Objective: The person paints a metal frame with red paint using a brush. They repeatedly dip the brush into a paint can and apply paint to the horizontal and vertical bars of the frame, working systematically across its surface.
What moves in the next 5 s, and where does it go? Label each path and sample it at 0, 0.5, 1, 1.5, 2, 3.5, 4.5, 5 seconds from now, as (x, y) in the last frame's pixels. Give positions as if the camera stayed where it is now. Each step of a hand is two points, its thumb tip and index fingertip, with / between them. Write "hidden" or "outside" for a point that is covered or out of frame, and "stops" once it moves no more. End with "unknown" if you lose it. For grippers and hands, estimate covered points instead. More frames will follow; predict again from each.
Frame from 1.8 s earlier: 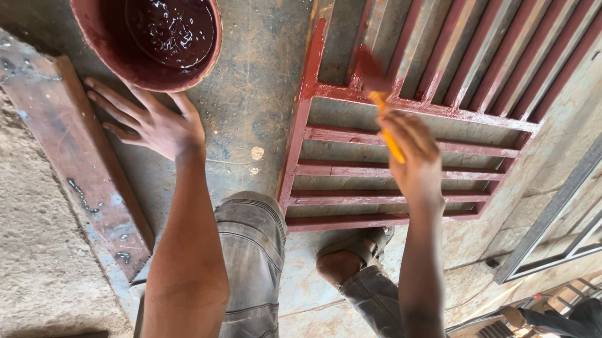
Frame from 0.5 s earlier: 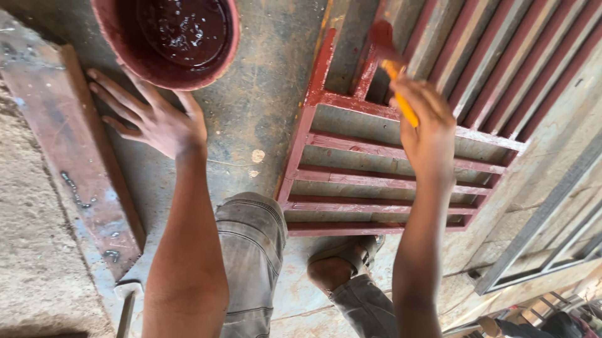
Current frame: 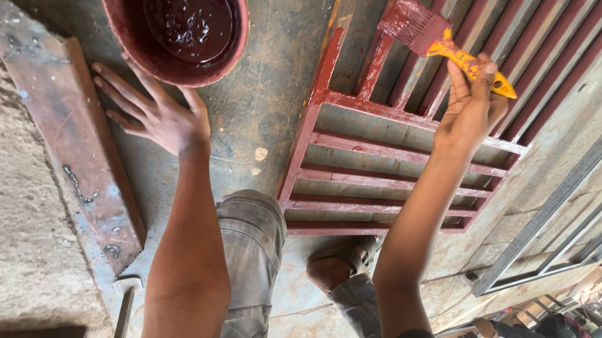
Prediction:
paintbrush with yellow handle: (445, 48) (436, 46) (442, 55) (437, 69) (429, 91) (424, 61) (425, 48) (424, 55)
left hand: (184, 73)/(127, 58) (184, 74)/(128, 59) (177, 86)/(121, 65) (170, 92)/(102, 82) (168, 88)/(107, 75) (166, 84)/(104, 70) (174, 83)/(107, 68) (178, 82)/(107, 72)
right hand: (492, 68)/(481, 62) (483, 58)/(476, 57) (486, 66)/(478, 65) (480, 81)/(474, 82) (471, 102)/(462, 99) (468, 73)/(453, 71) (461, 67)/(448, 64) (460, 71)/(448, 70)

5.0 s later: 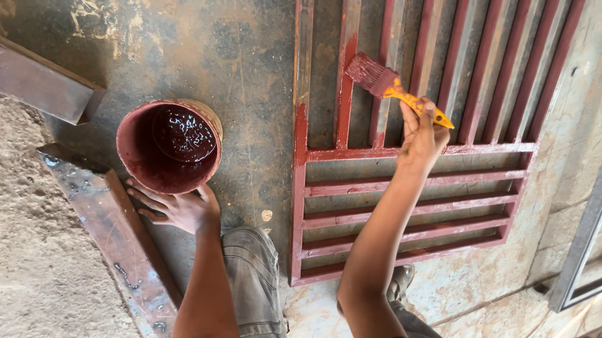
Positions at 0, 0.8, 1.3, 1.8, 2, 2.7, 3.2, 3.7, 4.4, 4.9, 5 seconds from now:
paintbrush with yellow handle: (396, 90) (389, 90) (358, 102) (376, 79) (369, 63) (370, 50) (378, 16) (364, 28) (375, 62) (360, 117) (360, 140)
right hand: (432, 97)/(423, 97) (421, 99)/(414, 98) (365, 132)/(362, 118) (388, 107)/(382, 88) (380, 96)/(370, 74) (382, 81)/(373, 61) (388, 59)/(372, 34) (372, 61)/(361, 40) (389, 106)/(371, 86) (378, 148)/(357, 131) (379, 168)/(359, 151)

